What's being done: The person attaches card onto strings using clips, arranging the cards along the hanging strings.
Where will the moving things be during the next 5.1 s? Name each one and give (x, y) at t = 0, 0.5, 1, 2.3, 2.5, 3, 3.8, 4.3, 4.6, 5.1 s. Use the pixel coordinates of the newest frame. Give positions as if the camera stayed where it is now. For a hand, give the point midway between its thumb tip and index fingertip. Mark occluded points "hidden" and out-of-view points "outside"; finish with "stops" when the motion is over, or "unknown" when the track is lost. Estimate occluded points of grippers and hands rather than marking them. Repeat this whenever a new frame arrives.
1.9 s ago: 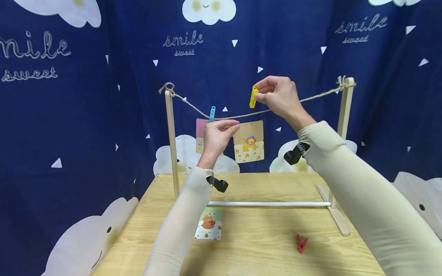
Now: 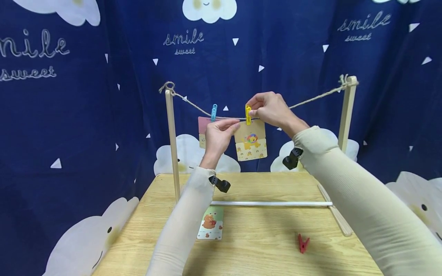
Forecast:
left hand: (241, 122) (241, 122) (241, 123) (224, 157) (216, 164) (209, 186) (205, 206) (206, 215) (209, 217) (210, 216)
right hand: (251, 110) (251, 111) (250, 111) (278, 136) (287, 154) (298, 192) (304, 227) (304, 235) (303, 237) (303, 239)

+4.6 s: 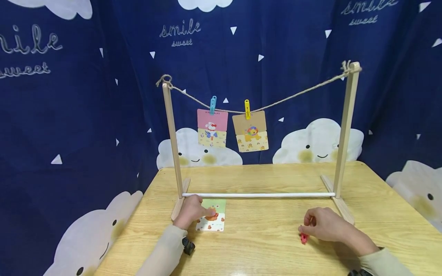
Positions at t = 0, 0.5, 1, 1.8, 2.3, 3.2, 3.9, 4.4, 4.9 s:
green card with bear picture: (211, 215) (212, 216) (212, 217) (214, 217) (221, 212) (250, 185) (278, 157) (290, 141) (296, 134)
red clothespin: (304, 237) (304, 238) (305, 236) (310, 228) (312, 222) (316, 207) (321, 179) (324, 133) (312, 92)
left hand: (211, 210) (212, 209) (209, 208) (210, 204) (217, 199) (242, 174) (267, 150) (278, 134) (285, 129)
right hand: (304, 229) (304, 231) (304, 231) (306, 223) (308, 216) (314, 201) (322, 175) (329, 128) (317, 88)

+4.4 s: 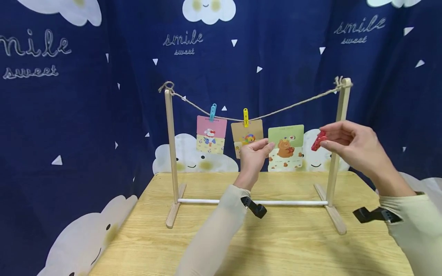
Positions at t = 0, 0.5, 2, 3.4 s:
green card with bear picture: (286, 148) (293, 142) (290, 138) (289, 135)
red clothespin: (318, 141) (308, 104) (292, 103) (291, 109)
left hand: (274, 141) (281, 137) (279, 133) (279, 130)
right hand: (323, 137) (312, 99) (294, 98) (292, 102)

